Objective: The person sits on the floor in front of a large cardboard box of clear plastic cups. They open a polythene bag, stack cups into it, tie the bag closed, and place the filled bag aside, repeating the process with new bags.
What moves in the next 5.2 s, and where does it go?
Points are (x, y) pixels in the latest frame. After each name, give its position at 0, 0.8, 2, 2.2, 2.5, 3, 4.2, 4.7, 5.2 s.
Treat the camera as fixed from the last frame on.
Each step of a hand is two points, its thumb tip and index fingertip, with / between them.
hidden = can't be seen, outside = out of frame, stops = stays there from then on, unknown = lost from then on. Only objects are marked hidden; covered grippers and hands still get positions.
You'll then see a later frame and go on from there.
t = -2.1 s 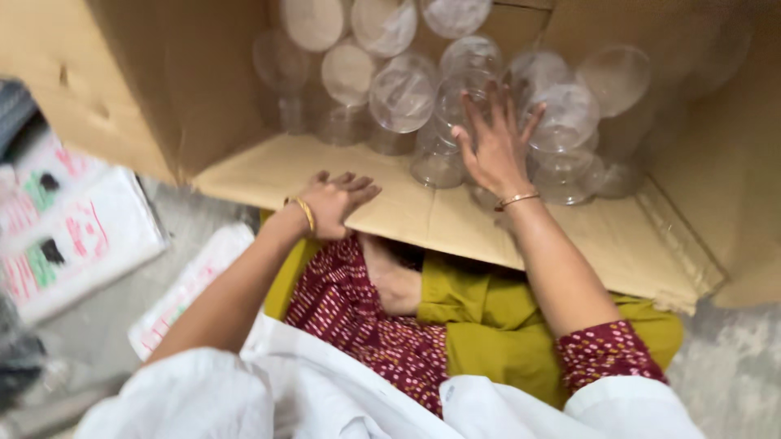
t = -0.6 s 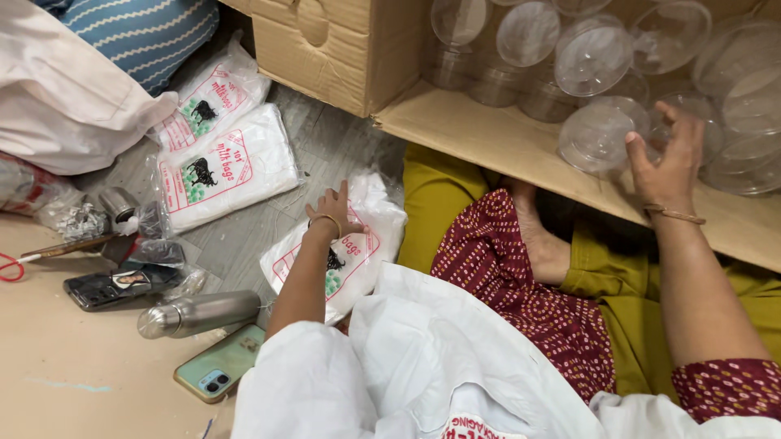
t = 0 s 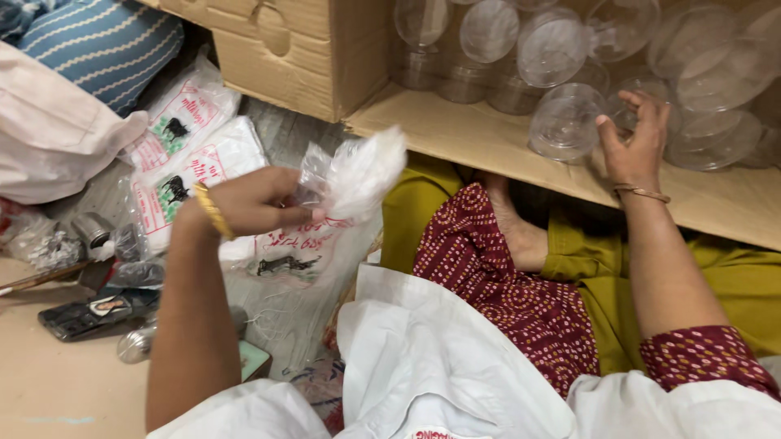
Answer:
white milk bags packet: (320, 219) (462, 207) (453, 224) (448, 217) (442, 221) (437, 220) (438, 212) stops
clear plastic cup: (567, 122) (551, 118) (551, 118) (551, 118) (551, 118) (551, 118) (544, 120) (581, 119) (586, 142)
left hand: (314, 219)/(292, 221) (463, 189)/(437, 140) (490, 133)/(489, 118) (483, 149)/(484, 124) (467, 164)/(473, 133) (459, 163)/(460, 126) (634, 408)/(710, 423) unknown
right hand: (601, 121)/(622, 96) (611, 126)/(624, 107) (595, 148)/(595, 135) (593, 151)/(591, 142) (599, 149)/(594, 142) (602, 146)/(597, 140) (537, 138)/(541, 107) (569, 138)/(619, 96) (587, 157)/(623, 119)

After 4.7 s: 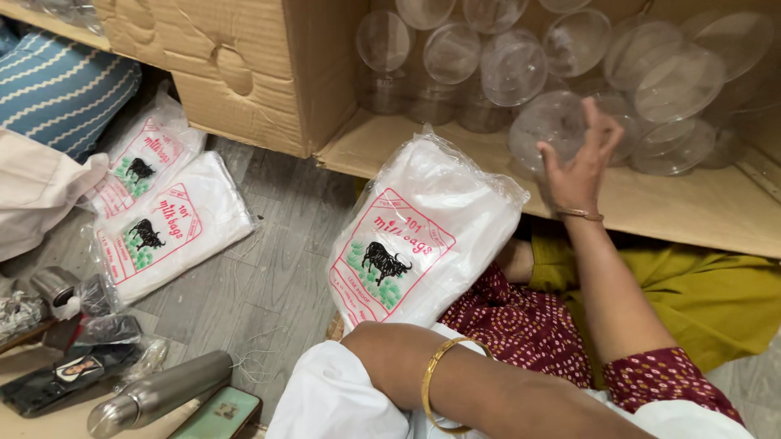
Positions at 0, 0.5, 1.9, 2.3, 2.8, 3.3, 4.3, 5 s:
white milk bags packet: (421, 232) (421, 232) (415, 235) (415, 242) (414, 240) (414, 240) (407, 243) (416, 244)
clear plastic cup: (548, 132) (555, 152) (547, 148) (553, 153) (553, 154) (554, 154) stops
right hand: (539, 148)/(582, 106) (557, 164)/(587, 126) (557, 156)/(592, 118) (559, 154)/(589, 121) (558, 155)/(587, 123) (563, 152)/(587, 123) (443, 207)/(452, 196) (473, 191)/(482, 177)

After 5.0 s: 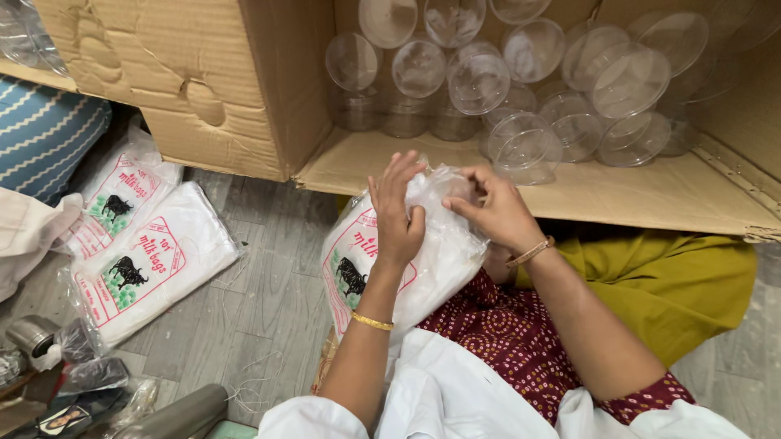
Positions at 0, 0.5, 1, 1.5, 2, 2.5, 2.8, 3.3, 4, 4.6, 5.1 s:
white milk bags packet: (403, 254) (400, 251) (388, 257) (394, 254) (393, 262) (329, 292) stops
bunch of clear polythene bags: hidden hidden hidden (439, 211) (462, 203) (486, 197) (509, 184) (465, 243) (450, 238) (469, 237) (463, 237)
left hand: (412, 210)/(418, 169) (399, 212)/(404, 169) (394, 215)/(392, 174) (400, 216)/(402, 172) (388, 217)/(395, 178) (481, 180)/(471, 173) (483, 182)/(474, 169) (461, 154)/(465, 131) (471, 148)/(489, 160) (481, 151)/(485, 142) (470, 149)/(468, 141)
right hand: (453, 197)/(460, 182) (438, 222)/(441, 212) (437, 239)/(420, 208) (450, 210)/(449, 189) (487, 175)/(489, 157) (532, 154)/(517, 131) (614, 111)/(603, 118) (509, 159)/(501, 158) (495, 184)/(484, 164) (510, 164)/(500, 166) (510, 161)/(507, 154)

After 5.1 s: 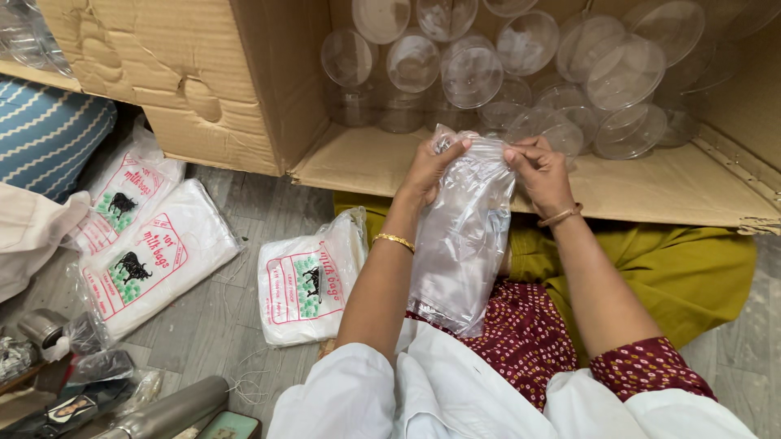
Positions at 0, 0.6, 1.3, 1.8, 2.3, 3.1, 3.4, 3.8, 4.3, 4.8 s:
bunch of clear polythene bags: (461, 232) (465, 232) (471, 236) (463, 249) (484, 252) (458, 261) (456, 254) (454, 240) (467, 223) (464, 221)
clear polythene bag: hidden hidden (489, 211) (525, 200) (523, 197) (503, 201) (513, 204) (543, 208) outside hidden
clear plastic cup: (545, 137) (545, 137) (545, 137) (545, 137) (545, 137) (513, 139) (513, 167) (559, 171) outside hidden
left hand: (467, 143)/(466, 136) (465, 143)/(466, 137) (479, 151)/(478, 158) (507, 160)/(499, 163) (493, 131)/(496, 110) (468, 144)/(470, 145) (478, 143)/(477, 144) (487, 141)/(487, 139) (483, 135)/(478, 113) (469, 125)/(477, 120)
right hand: (508, 155)/(505, 148) (516, 148)/(504, 142) (552, 137)/(541, 133) (638, 155)/(629, 158) (566, 139)/(558, 121) (536, 137)/(517, 145) (515, 155)/(484, 168) (560, 146)/(524, 156) outside outside

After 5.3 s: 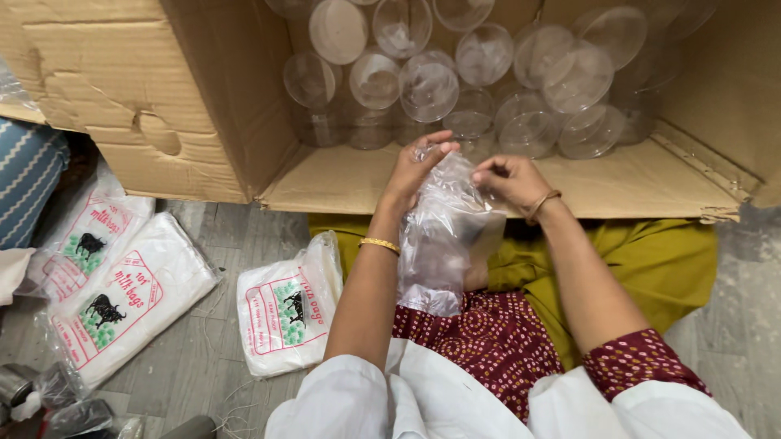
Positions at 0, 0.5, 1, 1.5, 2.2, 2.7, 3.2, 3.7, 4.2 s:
clear polythene bag: hidden hidden (468, 201) (471, 200) (478, 184) (476, 207) (475, 185) (473, 179) (484, 166)
clear plastic cup: (469, 132) (469, 132) (469, 132) (469, 132) (469, 132) (469, 132) (463, 159) (467, 165) (478, 165)
left hand: (446, 148)/(449, 136) (446, 151)/(444, 141) (446, 152)/(444, 138) (447, 146)/(444, 144) (453, 140)/(438, 149) (434, 138)/(431, 137) (447, 142)/(440, 149) (453, 139)/(453, 153) (450, 125)/(460, 134)
right hand: (476, 178)/(474, 176) (500, 161)/(490, 158) (500, 163)/(493, 160) (503, 156)/(496, 151) (517, 132)/(513, 123) (496, 146)/(482, 132) (496, 133)/(488, 133) (492, 151)/(485, 147) (493, 138)/(473, 138)

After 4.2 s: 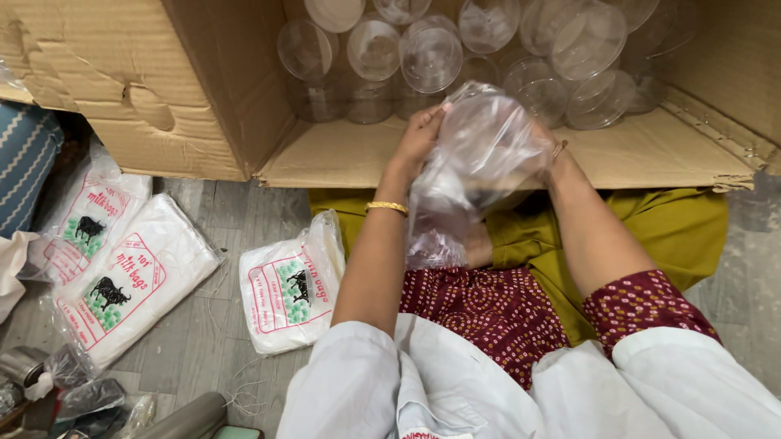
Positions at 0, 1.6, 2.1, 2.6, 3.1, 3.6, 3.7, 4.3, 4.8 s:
bunch of clear polythene bags: (437, 219) (448, 206) (447, 214) (437, 216) (431, 230) (436, 244) (433, 254) stops
clear polythene bag: hidden hidden hidden (456, 175) (458, 171) (487, 186) (490, 192) (450, 198) (458, 171)
clear plastic cup: (430, 57) (430, 57) (430, 57) (430, 57) (432, 66) (467, 100) (471, 115) (456, 143) (464, 140)
left hand: (452, 97)/(462, 107) (459, 110)/(459, 98) (453, 123)/(458, 122) (434, 117)/(433, 128) (402, 110)/(388, 83) (436, 116)/(428, 93) (439, 119)/(438, 105) (421, 138)/(430, 143) (430, 126)/(444, 126)

